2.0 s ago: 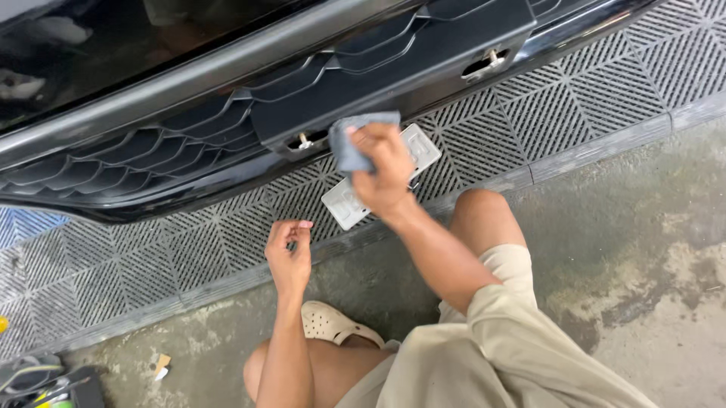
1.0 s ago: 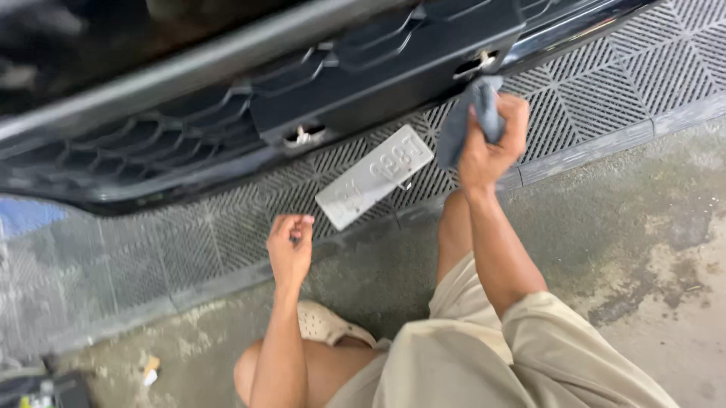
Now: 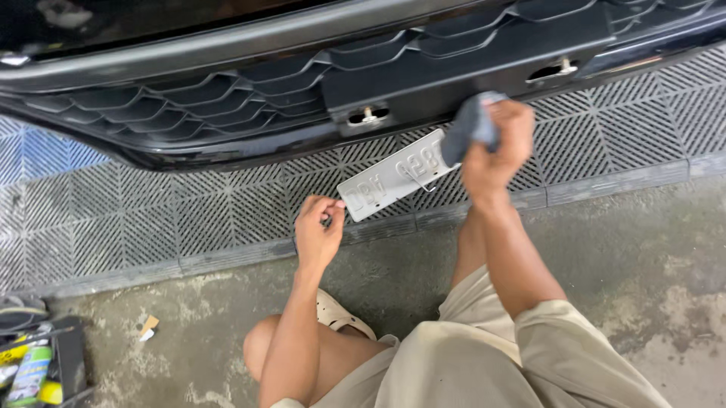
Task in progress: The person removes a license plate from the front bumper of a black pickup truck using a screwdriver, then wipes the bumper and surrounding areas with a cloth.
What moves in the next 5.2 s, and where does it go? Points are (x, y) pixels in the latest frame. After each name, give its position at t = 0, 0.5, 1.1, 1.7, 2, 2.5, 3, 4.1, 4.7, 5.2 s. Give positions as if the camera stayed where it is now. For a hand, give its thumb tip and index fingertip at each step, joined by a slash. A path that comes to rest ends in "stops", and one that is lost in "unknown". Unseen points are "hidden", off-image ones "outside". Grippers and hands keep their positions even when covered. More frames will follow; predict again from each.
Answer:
small dark gray cloth: (470, 125) (403, 165) (369, 150) (385, 235) (377, 225) (390, 240) (439, 95) (418, 77) (422, 221) (458, 119)
small dark plate fasteners: (326, 221) (330, 220) (334, 220) hidden hidden hidden (348, 216) (362, 214) (364, 218) (366, 222)
left hand: (337, 207)/(338, 203) (343, 204)/(342, 202) (346, 207)/(345, 205) (370, 229)/(366, 218) (370, 220)/(360, 210) (389, 232)/(390, 225) (364, 204)/(362, 199) (376, 198)/(373, 197) (409, 216)/(406, 209) (387, 210)/(381, 213)
right hand: (484, 126)/(487, 108) (427, 158)/(426, 141) (377, 147)/(378, 118) (392, 216)/(389, 194) (407, 203)/(408, 195) (396, 232)/(395, 199) (450, 132)/(421, 111) (414, 133)/(379, 118) (418, 216)/(413, 199) (448, 146)/(444, 114)

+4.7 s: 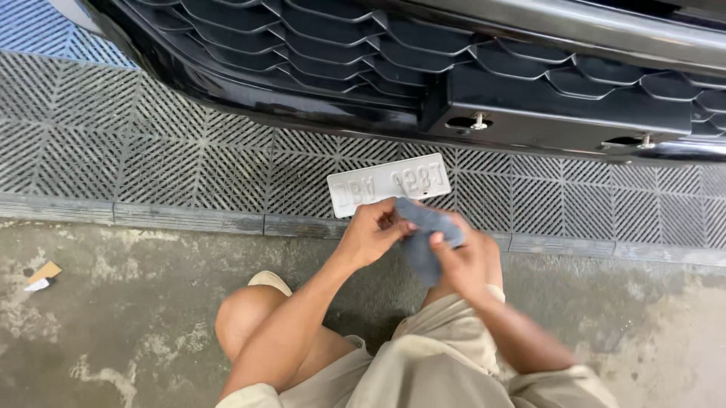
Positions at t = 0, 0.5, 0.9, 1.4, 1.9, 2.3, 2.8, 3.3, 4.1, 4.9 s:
small dark gray cloth: (425, 236) (501, 152) (504, 157) (455, 139) (543, 165) (582, 157) (470, 128) (392, 324) outside hidden
small dark plate fasteners: (364, 218) (363, 222) (349, 221) (338, 219) (318, 219) (322, 229) hidden hidden hidden hidden
left hand: (412, 228)/(408, 220) (388, 215)/(379, 217) (373, 216)/(368, 213) (360, 215)/(356, 211) (341, 212)/(337, 209) (343, 223)/(341, 219) (380, 250)/(377, 243) (313, 299)/(331, 277) outside unknown
right hand: (427, 231)/(424, 212) (480, 173)/(492, 143) (500, 152)/(518, 147) (455, 148)/(475, 132) (545, 153)/(567, 152) (584, 168)/(603, 147) (486, 173)/(476, 117) (388, 328)/(378, 295) (344, 309)/(343, 322) outside

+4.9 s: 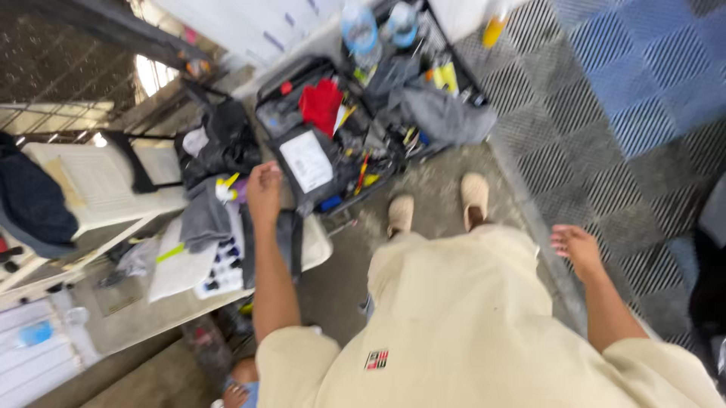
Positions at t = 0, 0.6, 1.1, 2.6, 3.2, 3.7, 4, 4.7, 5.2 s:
large light blue-gray microfiber towel: hidden hidden hidden (619, 170) outside outside outside outside outside
left hand: (275, 169)/(273, 166) (299, 178)/(300, 172) (370, 181)/(371, 169) (620, 162)/(625, 167) outside outside outside outside outside
right hand: (557, 224)/(548, 224) (443, 241)/(449, 242) (471, 249)/(470, 247) (636, 200)/(622, 192) outside outside outside outside outside

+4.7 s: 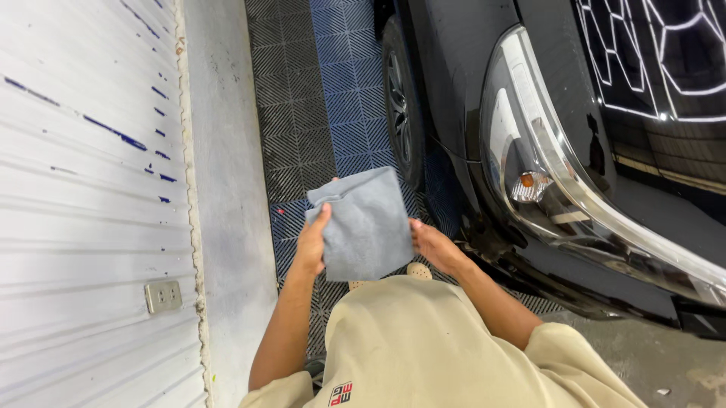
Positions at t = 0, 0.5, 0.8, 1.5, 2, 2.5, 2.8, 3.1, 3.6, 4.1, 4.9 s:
large light blue-gray microfiber towel: (363, 224) (375, 221) (367, 225) (311, 90) outside outside outside outside outside outside outside
left hand: (329, 205)/(337, 184) (394, 303)/(416, 265) (318, 246)/(318, 223) (320, 106)/(328, 89) (332, 42)/outside outside outside outside outside outside outside
right hand: (414, 218)/(396, 218) (404, 218)/(390, 222) (385, 224)/(375, 224) (351, 97)/(330, 101) outside outside/(345, 1) outside outside outside outside outside

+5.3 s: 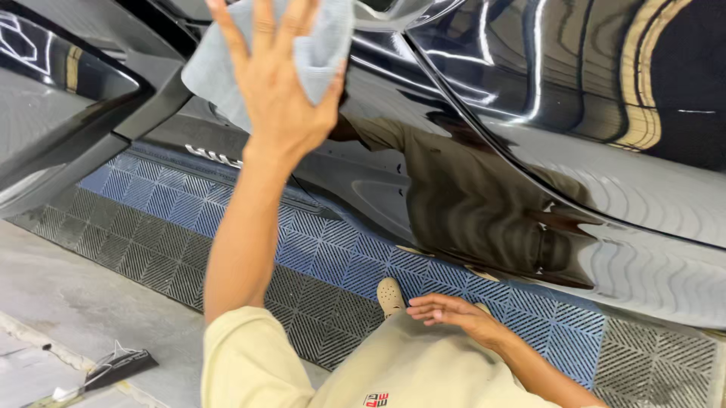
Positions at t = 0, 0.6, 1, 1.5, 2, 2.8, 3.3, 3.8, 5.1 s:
large light blue-gray microfiber towel: (272, 59) (359, 86) (405, 111) (308, 162) (527, 220) (423, 207) (383, 206) (428, 228) (567, 234)
left hand: (330, 68)/(306, 7) (422, 117)/(411, 50) (425, 147)/(438, 90) (343, 169)/(295, 137) (528, 243)/(574, 219) (457, 212)/(410, 201) (375, 193)/(360, 191) (470, 230)/(429, 190) (626, 260)/(612, 203)
right hand: (431, 311)/(409, 302) (430, 322)/(408, 311) (418, 324)/(398, 315) (443, 337)/(424, 329) (469, 346)/(451, 342) (551, 355)/(538, 353) (539, 336)/(530, 336) (515, 345)/(504, 344) (496, 362)/(481, 352)

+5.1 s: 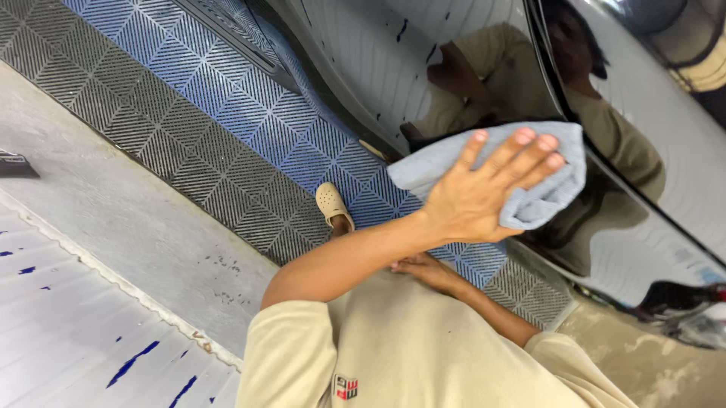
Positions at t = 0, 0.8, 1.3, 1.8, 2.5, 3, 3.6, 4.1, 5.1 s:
large light blue-gray microfiber towel: (505, 172) (368, 221) (366, 234) (324, 94) outside outside outside outside outside
left hand: (540, 213)/(561, 153) (405, 293)/(428, 247) (341, 239)/(350, 191) (351, 129)/(322, 92) outside outside outside outside (469, 14)/outside
right hand: (392, 269)/(383, 258) (436, 226)/(392, 214) (399, 217)/(369, 207) (387, 199)/(378, 194) (389, 207)/(383, 199) (383, 217)/(377, 210) (378, 208)/(370, 207) (367, 208)/(360, 204) (357, 204)/(350, 198)

